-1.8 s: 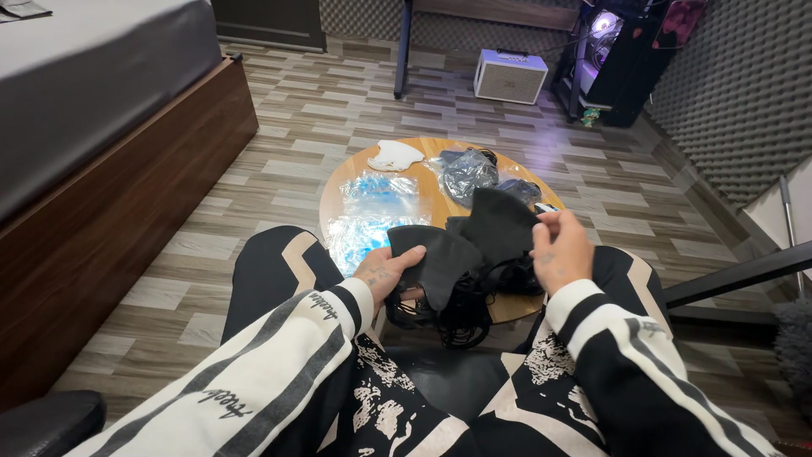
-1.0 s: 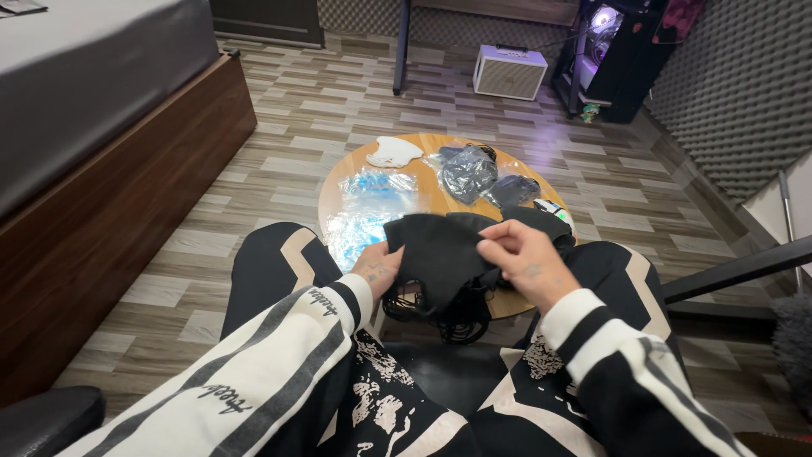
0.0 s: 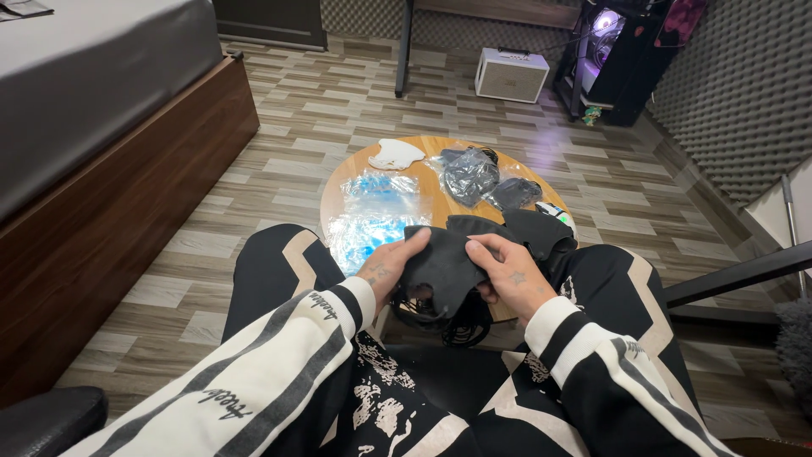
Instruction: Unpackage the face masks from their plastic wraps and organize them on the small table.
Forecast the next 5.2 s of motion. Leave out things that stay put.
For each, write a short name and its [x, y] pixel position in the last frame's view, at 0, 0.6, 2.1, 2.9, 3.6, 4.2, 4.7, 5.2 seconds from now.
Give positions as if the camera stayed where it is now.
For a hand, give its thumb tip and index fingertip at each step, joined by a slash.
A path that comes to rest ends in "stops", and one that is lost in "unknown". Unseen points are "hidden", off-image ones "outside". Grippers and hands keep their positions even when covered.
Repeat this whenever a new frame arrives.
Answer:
black face mask: hidden [482, 230] [481, 243] [500, 229] [442, 264] [450, 268] [452, 271] hidden
left hand: [441, 228]/[436, 242] [410, 215]/[423, 222] [435, 247]/[426, 257] [432, 243]/[422, 255] [441, 252]/[434, 259] [454, 233]/[443, 250] [451, 239]/[442, 245] [421, 217]/[430, 216]
right hand: [468, 246]/[461, 246] [471, 247]/[456, 252] [510, 254]/[526, 248] [541, 230]/[542, 227] [483, 260]/[486, 253] [486, 267]/[488, 265] [469, 249]/[465, 259] [472, 252]/[464, 269]

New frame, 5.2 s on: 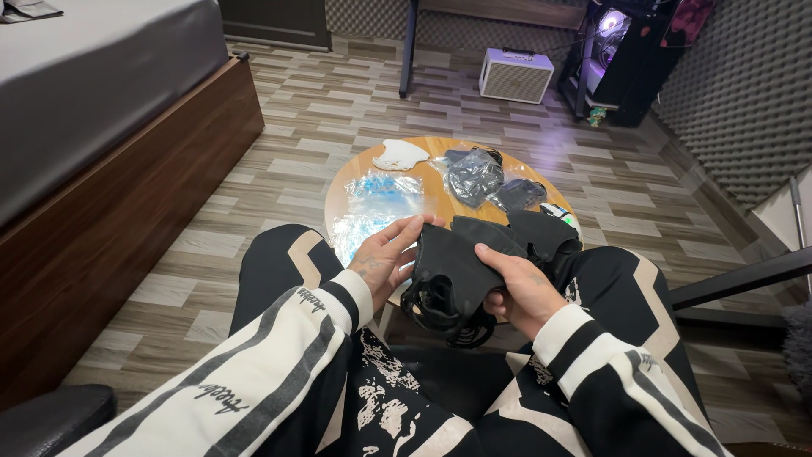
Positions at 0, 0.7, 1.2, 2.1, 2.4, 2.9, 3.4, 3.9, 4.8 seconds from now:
stack of black face masks: [452, 273] [445, 264] [440, 261] [439, 260] [437, 259] [427, 260] [438, 264] [446, 263] [451, 270]
black face mask: hidden hidden [486, 241] [491, 238] [507, 218] [455, 261] [444, 258] [449, 261] hidden
left hand: [425, 218]/[433, 218] [445, 252]/[436, 261] [439, 253]/[429, 259] [437, 252]/[427, 257] [435, 250]/[423, 255] [439, 248]/[428, 258] [450, 252]/[440, 260] [433, 239]/[431, 251] [422, 216]/[436, 218]
right hand: [476, 254]/[468, 271] [472, 227]/[467, 242] [502, 263]/[523, 246] [524, 253]/[525, 249] [542, 224]/[547, 219] [500, 248]/[496, 239] [483, 248]/[484, 251] [482, 248]/[485, 263] [477, 247]/[465, 264]

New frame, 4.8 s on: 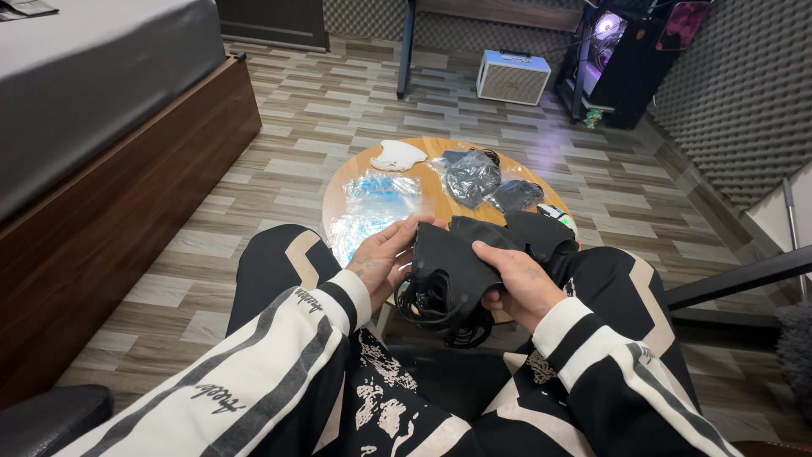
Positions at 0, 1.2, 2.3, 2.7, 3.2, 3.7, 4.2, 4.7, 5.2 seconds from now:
stack of black face masks: [448, 270] [439, 262] [426, 258] [433, 272] [442, 273] [442, 274] [453, 266] [446, 266] [446, 269]
black face mask: hidden [483, 241] [516, 250] [447, 266] [448, 263] [449, 266] hidden hidden hidden
left hand: [419, 216]/[433, 218] [435, 251]/[428, 258] [422, 243]/[415, 252] [437, 254]/[429, 258] [451, 256]/[442, 269] [430, 204]/[430, 243] [426, 206]/[424, 226] [418, 212]/[431, 214] [420, 216]/[429, 214]
right hand: [473, 247]/[461, 264] [495, 267]/[515, 242] [553, 245]/[544, 235] [479, 264]/[479, 255] [478, 247]/[484, 247] [478, 251]/[484, 248] [479, 246]/[468, 255] [466, 250]/[462, 269] [469, 250]/[465, 267]

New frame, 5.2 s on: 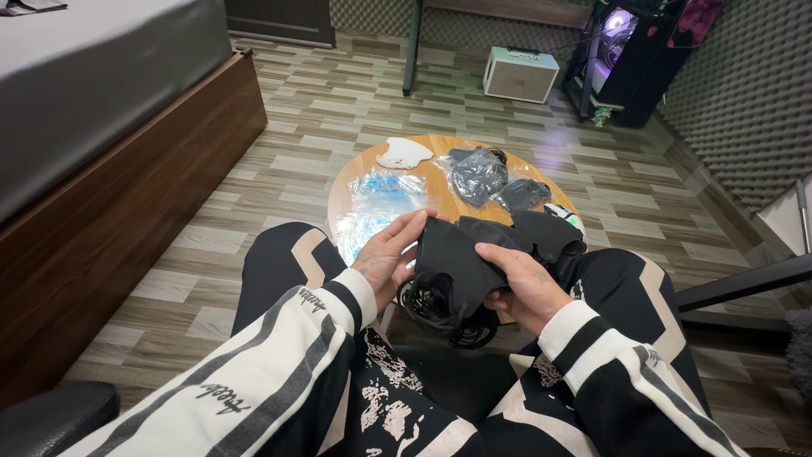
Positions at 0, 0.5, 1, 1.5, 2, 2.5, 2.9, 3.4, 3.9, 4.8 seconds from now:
stack of black face masks: [452, 267] [452, 267] [444, 262] [443, 262] [437, 258] [438, 262] [444, 270] [449, 270] [453, 271] [459, 268]
black face mask: hidden hidden [488, 241] [492, 241] [532, 233] [451, 274] [449, 264] [455, 266] hidden hidden
left hand: [426, 213]/[435, 212] [452, 256]/[446, 264] [443, 252]/[434, 257] [444, 253]/[437, 257] [436, 246]/[427, 252] [437, 253]/[433, 255] [454, 255]/[445, 264] [445, 240]/[443, 255] [430, 217]/[437, 215] [448, 250]/[437, 245]
right hand: [475, 249]/[470, 265] [475, 230]/[472, 246] [499, 267]/[517, 242] [511, 250]/[522, 247] [568, 227]/[569, 221] [478, 253]/[478, 242] [476, 241]/[484, 242] [467, 239]/[474, 231] [474, 249]/[462, 263] [456, 230]/[487, 240]

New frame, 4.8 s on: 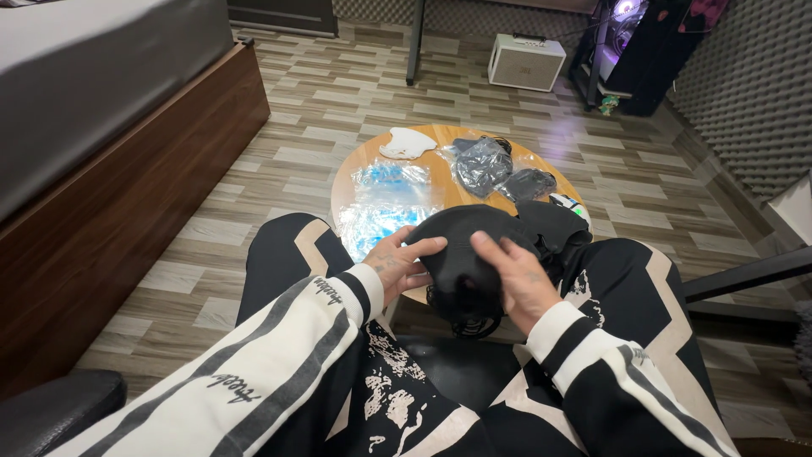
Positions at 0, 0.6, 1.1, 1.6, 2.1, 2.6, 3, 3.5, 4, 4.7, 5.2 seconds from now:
stack of black face masks: [462, 259] [480, 261] [480, 261] [483, 262] [482, 258] [474, 279] [528, 215] [526, 198] [524, 200] [494, 250] [492, 240]
clear plastic bag: [379, 226] [388, 233] [388, 224] [396, 217] [410, 218] [414, 239] [432, 236] [439, 228] [440, 229] [460, 245] [473, 237]
left hand: [450, 241]/[440, 236] [382, 248]/[352, 245] [366, 237]/[361, 234] [376, 219]/[368, 210] [415, 232]/[403, 196] [419, 220]/[411, 219] [444, 225]/[433, 214] [455, 221]/[446, 202] [462, 227]/[456, 203] [477, 239]/[474, 219] [465, 181]/[444, 153]
right hand: [459, 221]/[490, 231] [492, 242]/[493, 246] [492, 244]/[494, 248] [498, 242]/[495, 248] [493, 240]/[493, 247] [471, 266]/[477, 265] [526, 197]/[534, 193] [526, 180]/[530, 177] [521, 188]/[523, 184] [492, 250]/[491, 245] [507, 244]/[503, 251]

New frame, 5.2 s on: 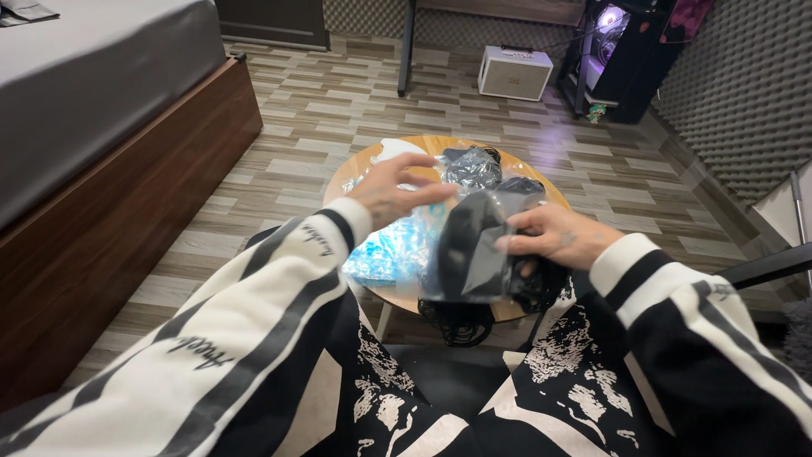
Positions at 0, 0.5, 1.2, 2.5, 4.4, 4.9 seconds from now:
stack of black face masks: [485, 246] [474, 232] [464, 236] [491, 215] hidden hidden
clear plastic bag: [466, 244] [462, 227] [464, 234] [486, 218] hidden hidden
left hand: [455, 189]/[435, 162] [459, 225]/[451, 215] [464, 229]/[441, 224] [462, 208]/[451, 205] [374, 206]/[374, 211] [378, 208]/[377, 212]
right hand: [499, 250]/[495, 257] [499, 233]/[496, 243] [488, 231]/[483, 247] [514, 215]/[508, 223] unknown

